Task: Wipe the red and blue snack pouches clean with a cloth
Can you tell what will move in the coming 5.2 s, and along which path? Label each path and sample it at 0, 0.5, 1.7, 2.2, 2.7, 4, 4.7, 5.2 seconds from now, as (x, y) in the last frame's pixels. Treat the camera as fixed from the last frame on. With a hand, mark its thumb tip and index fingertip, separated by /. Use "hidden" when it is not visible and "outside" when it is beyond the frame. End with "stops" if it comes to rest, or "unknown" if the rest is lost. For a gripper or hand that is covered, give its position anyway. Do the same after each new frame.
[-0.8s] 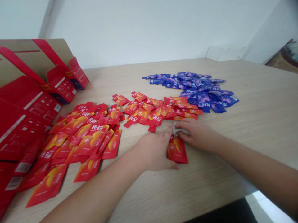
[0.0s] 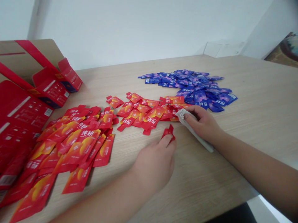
white cloth: (185, 117) (177, 132) (168, 150) (167, 133) (168, 149) (172, 133) (171, 156) (171, 127)
red snack pouch: (169, 136) (167, 148) (169, 149) (168, 147) (169, 149) (171, 147) (168, 147) (170, 147)
left hand: (170, 155)/(176, 145) (172, 169)/(167, 131) (170, 162)/(165, 127) (167, 159)/(162, 125) (170, 161)/(162, 124) (171, 158)/(163, 127) (174, 167)/(165, 128) (173, 165)/(166, 131)
right hand: (183, 114)/(182, 113) (180, 135)/(174, 128) (172, 155)/(166, 153) (168, 134)/(164, 133) (174, 155)/(169, 155) (174, 136)/(170, 135) (176, 158)/(171, 162) (171, 130)/(169, 129)

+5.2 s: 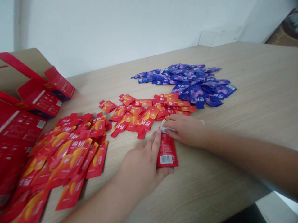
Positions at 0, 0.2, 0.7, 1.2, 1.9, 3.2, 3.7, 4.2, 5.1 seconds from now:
white cloth: (167, 128) (167, 128) (167, 127) (167, 127) (167, 126) (166, 127) (166, 127) (168, 127) (169, 122)
red snack pouch: (167, 150) (168, 147) (148, 151) (58, 156) (93, 157) hidden hidden (56, 154) (63, 146)
red snack pouch: (148, 119) (148, 119) (148, 119) (148, 119) (150, 115) (170, 163) (170, 163) (170, 163) (169, 141)
left hand: (170, 170)/(161, 133) (187, 185)/(174, 151) (137, 170)/(152, 148) (61, 149)/(60, 144) (152, 124)/(146, 118) unknown
right hand: (167, 132)/(165, 131) (167, 129)/(166, 129) (168, 127)/(166, 125) (167, 127)/(165, 125) (168, 127)/(165, 124) (167, 128)/(165, 125) (167, 128)/(165, 125) (166, 128)/(165, 125) (170, 125)/(165, 122)

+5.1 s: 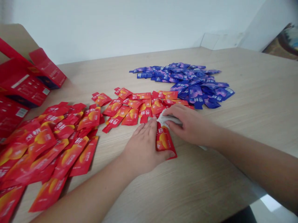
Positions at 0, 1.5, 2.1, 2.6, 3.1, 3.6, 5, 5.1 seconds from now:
white cloth: (166, 120) (164, 140) (166, 145) (164, 131) (168, 153) (164, 127) (164, 146) (164, 139)
left hand: (171, 152)/(157, 121) (169, 163)/(161, 123) (169, 163)/(159, 123) (166, 159)/(159, 121) (165, 160)/(159, 123) (167, 158)/(160, 123) (168, 156)/(160, 121) (169, 156)/(162, 122)
right hand: (168, 123)/(162, 119) (165, 142)/(163, 144) (171, 145)/(164, 147) (164, 132)/(161, 132) (173, 155)/(168, 159) (164, 128)/(162, 127) (169, 151)/(166, 153) (167, 143)/(165, 145)

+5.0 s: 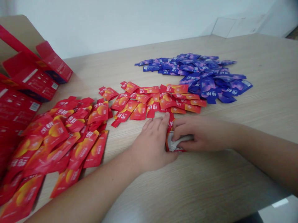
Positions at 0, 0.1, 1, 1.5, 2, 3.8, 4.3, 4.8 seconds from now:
white cloth: (175, 142) (174, 135) (178, 148) (175, 129) (180, 106) (173, 121) (172, 122) (172, 123)
left hand: (177, 152)/(170, 116) (179, 151)/(171, 117) (178, 153)/(172, 117) (179, 151)/(172, 117) (184, 157)/(179, 144) (187, 152)/(174, 144) unknown
right hand: (180, 146)/(176, 149) (178, 139)/(175, 140) (185, 148)/(177, 153) (175, 131)/(172, 131) (179, 106)/(177, 104) (174, 124)/(170, 120) (173, 126)/(168, 123) (173, 127)/(168, 123)

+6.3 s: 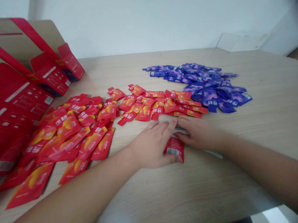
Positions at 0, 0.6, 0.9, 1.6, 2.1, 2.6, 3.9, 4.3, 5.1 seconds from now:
white cloth: (177, 134) (180, 130) (175, 133) (173, 133) (172, 162) (170, 136) (174, 134) (174, 145) (172, 148)
red snack pouch: (175, 147) (175, 144) (171, 146) (170, 146) (169, 148) (172, 145) (174, 148) (173, 150) (168, 153)
left hand: (180, 160)/(175, 122) (184, 163)/(171, 121) (181, 165)/(165, 126) (180, 170)/(166, 126) (178, 169)/(165, 125) (176, 165)/(164, 126) (175, 167)/(167, 133) (181, 177)/(167, 132) (178, 175)/(165, 133)
right hand: (176, 135)/(170, 127) (179, 133)/(174, 127) (173, 135)/(169, 129) (173, 138)/(167, 130) (172, 163)/(166, 163) (170, 140)/(166, 140) (176, 137)/(171, 135) (176, 150)/(164, 143) (175, 153)/(165, 146)

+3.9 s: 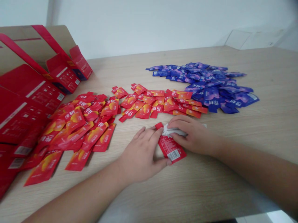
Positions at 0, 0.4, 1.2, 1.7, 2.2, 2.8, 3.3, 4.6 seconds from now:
white cloth: (170, 131) (169, 142) (168, 145) (166, 145) (167, 149) (169, 134) (164, 154) (170, 125)
red snack pouch: (169, 145) (169, 147) (164, 150) (163, 150) (163, 150) (164, 150) (164, 149) hidden
left hand: (170, 164)/(164, 130) (174, 173)/(164, 129) (172, 171)/(162, 131) (170, 171)/(161, 129) (167, 175)/(161, 128) (164, 160)/(161, 132) (166, 162)/(159, 127) (124, 124)/(121, 113)
right hand: (172, 135)/(167, 132) (172, 147)/(160, 140) (170, 149)/(161, 143) (166, 147)/(160, 144) (170, 153)/(164, 150) (168, 135)/(165, 133) (166, 157)/(159, 156) (169, 126)/(166, 121)

